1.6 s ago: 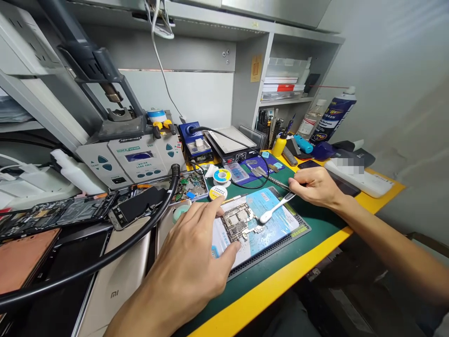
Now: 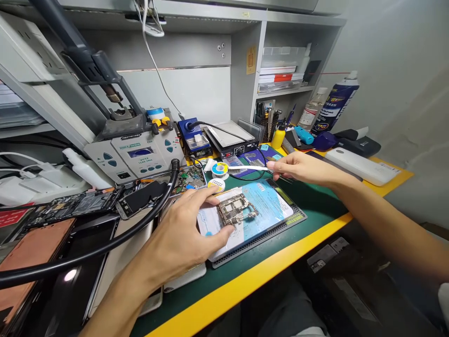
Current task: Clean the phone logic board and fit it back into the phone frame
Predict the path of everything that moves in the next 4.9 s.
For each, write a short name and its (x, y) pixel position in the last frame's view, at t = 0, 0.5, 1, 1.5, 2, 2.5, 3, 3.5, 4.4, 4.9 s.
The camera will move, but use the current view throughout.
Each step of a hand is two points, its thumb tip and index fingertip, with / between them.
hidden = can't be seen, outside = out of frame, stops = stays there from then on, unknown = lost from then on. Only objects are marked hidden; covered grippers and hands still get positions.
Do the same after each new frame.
white toothbrush: (251, 168) (250, 172) (250, 174) (268, 137) (281, 153) (265, 157) (265, 156) (264, 153) (305, 108) (325, 107)
left hand: (226, 224)/(221, 189) (223, 240)/(240, 217) (225, 242)/(243, 220) (230, 237)/(233, 203) (226, 229)/(226, 197) (225, 226)/(227, 194) (225, 226)/(228, 195) (226, 226)/(226, 194) (224, 227)/(224, 199) (240, 292)/(244, 272)
right hand: (261, 166)/(276, 177) (258, 170)/(271, 186) (260, 169)/(272, 186) (270, 156)/(267, 172) (237, 200)/(252, 210) (237, 199)/(249, 211) (235, 201)/(245, 213) (234, 194)/(247, 205) (264, 144)/(268, 155) (282, 130)/(283, 142)

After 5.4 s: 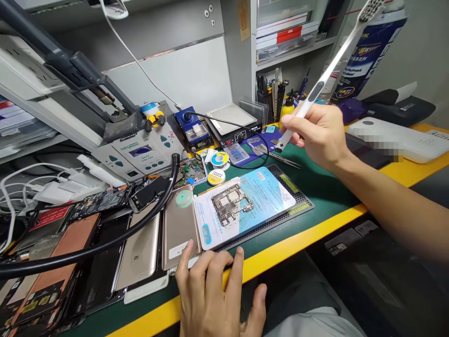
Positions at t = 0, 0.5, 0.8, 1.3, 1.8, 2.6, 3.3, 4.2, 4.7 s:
white toothbrush: (328, 73) (327, 76) (328, 75) (331, 70) (340, 64) (325, 80) (321, 83) (313, 98) (313, 99)
left hand: (255, 279)/(244, 253) (279, 270)/(260, 243) (281, 268)/(263, 245) (289, 266)/(265, 241) (315, 260)/(287, 230) (250, 274)/(245, 256) (234, 289)/(228, 269) (222, 312)/(213, 288) (245, 309)/(227, 276)
right hand: (276, 113)/(282, 129) (274, 114)/(284, 130) (275, 116)/(285, 130) (281, 121)/(288, 133) (287, 114)/(296, 128) (274, 115)/(285, 129) (279, 123)/(283, 133) (270, 116)/(282, 130) (272, 115)/(283, 130)

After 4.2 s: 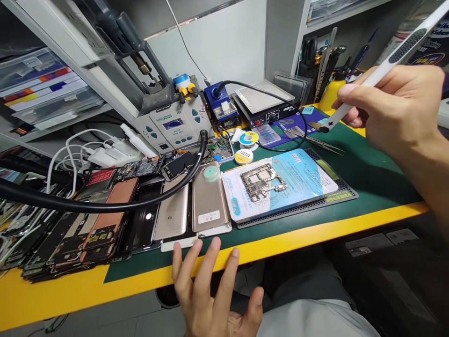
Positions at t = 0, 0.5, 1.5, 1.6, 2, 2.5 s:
white toothbrush: (400, 53) (401, 53) (400, 53) (400, 54) (398, 55) (392, 58)
left hand: (245, 275)/(239, 254) (269, 278)/(252, 246) (264, 277)/(255, 250) (265, 277)/(256, 250) (242, 274)/(237, 252) (257, 272)/(258, 253)
right hand: (325, 84)/(336, 103) (332, 79)/(338, 103) (333, 80)/(345, 102) (333, 84)/(345, 104) (335, 81)/(344, 102) (324, 88)/(338, 104)

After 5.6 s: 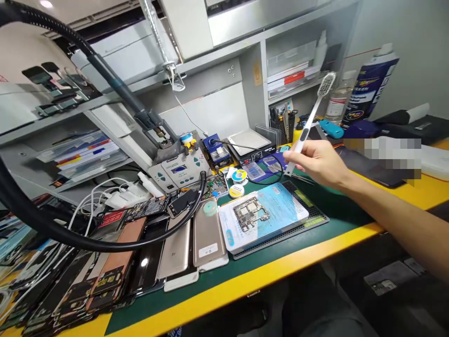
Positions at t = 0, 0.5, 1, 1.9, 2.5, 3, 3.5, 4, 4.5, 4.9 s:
white toothbrush: (309, 124) (281, 145) (268, 167) (271, 168) (269, 169) stops
right hand: (278, 154)/(284, 159) (272, 167)/(275, 167) (271, 183)/(270, 180) (271, 183)/(281, 187) (267, 182)/(293, 186) (265, 181)/(295, 186) (265, 182)/(294, 187) (270, 183)/(296, 189) stops

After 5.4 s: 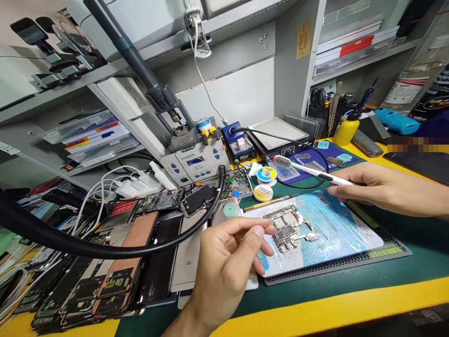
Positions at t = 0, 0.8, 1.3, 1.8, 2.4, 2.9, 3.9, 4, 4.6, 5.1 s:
white toothbrush: (314, 172) (315, 172) (319, 172) (312, 173) (313, 174) (312, 174) (322, 138) (319, 150) (328, 165) (328, 165)
left hand: (266, 223)/(273, 230) (241, 220)/(273, 251) (265, 224)/(259, 239) (264, 229)/(264, 213) (276, 239)/(272, 201) (275, 236)/(270, 207) (267, 237)/(275, 214) (268, 238)/(274, 215) (269, 241)/(277, 217) (270, 243)/(277, 217)
right hand: (324, 193)/(356, 198) (323, 193)/(353, 197) (327, 189)/(348, 203) (320, 193)/(351, 200) (326, 190)/(353, 199) (322, 192)/(351, 199) (319, 159)/(319, 154) (320, 161)/(320, 155) (287, 150)/(288, 146) (228, 123)/(232, 121)

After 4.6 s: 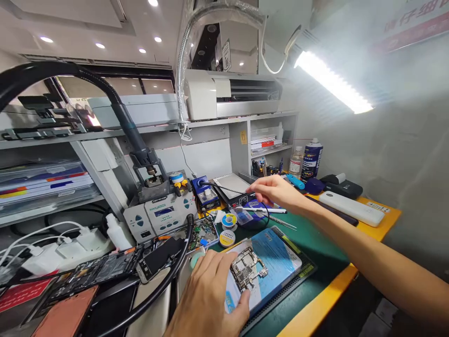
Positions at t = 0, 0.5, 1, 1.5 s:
soldering iron: (203, 183) (206, 182) (248, 181) (267, 218)
left hand: (234, 286)/(239, 257) (236, 289)/(239, 258) (245, 283)/(229, 252) (235, 290)/(231, 249)
right hand: (241, 200)/(242, 196) (198, 180)/(201, 177) (260, 168)/(255, 171) (257, 207)/(258, 217)

